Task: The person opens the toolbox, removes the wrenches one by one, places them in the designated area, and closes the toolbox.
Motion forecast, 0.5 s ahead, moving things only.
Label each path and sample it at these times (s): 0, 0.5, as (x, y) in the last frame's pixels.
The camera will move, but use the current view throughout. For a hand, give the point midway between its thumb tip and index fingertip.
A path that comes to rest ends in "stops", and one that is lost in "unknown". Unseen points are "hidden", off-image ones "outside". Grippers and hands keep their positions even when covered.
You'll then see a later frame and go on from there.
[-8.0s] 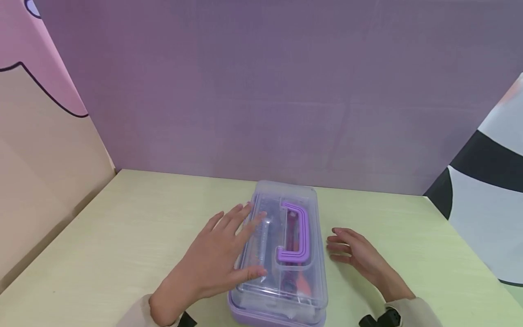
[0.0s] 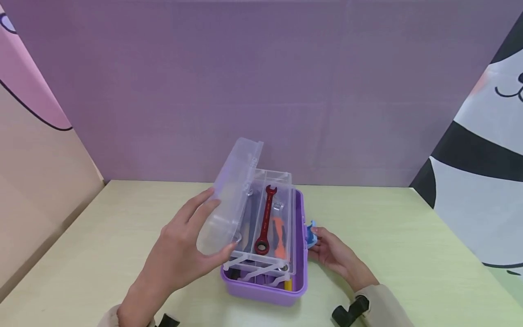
left hand: (237, 222) (220, 218)

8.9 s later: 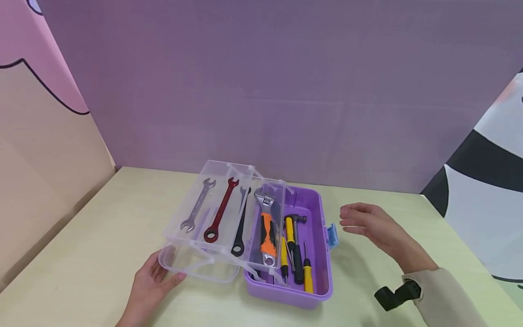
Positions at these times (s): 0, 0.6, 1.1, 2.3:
right hand: (348, 209) (324, 197) (306, 196) (279, 201)

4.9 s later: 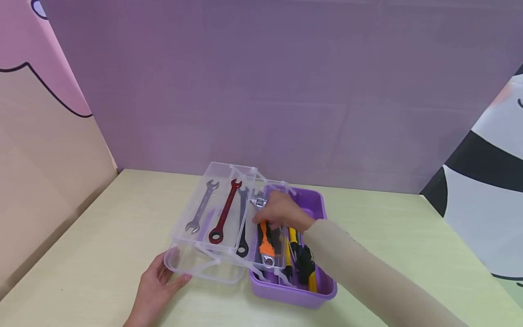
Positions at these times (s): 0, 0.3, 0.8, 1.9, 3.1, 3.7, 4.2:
orange-handled adjustable wrench: (264, 228) (264, 228) (263, 227) (264, 225) (290, 222) (304, 222) (317, 225)
right hand: (269, 215) (270, 213) (269, 216) (269, 211) (293, 206) (305, 207) (317, 210)

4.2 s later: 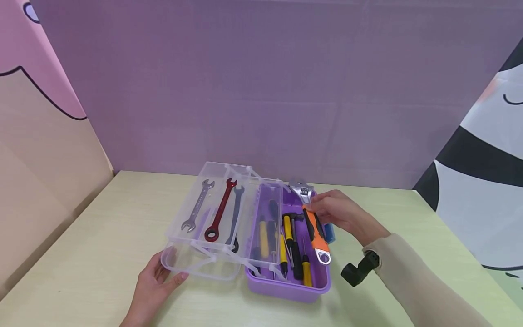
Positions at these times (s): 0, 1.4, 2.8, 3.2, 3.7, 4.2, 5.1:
orange-handled adjustable wrench: (311, 222) (347, 239) (362, 254) (361, 256) (360, 259) (358, 259) (353, 258)
right hand: (311, 207) (348, 225) (363, 240) (361, 243) (359, 244) (358, 244) (355, 244)

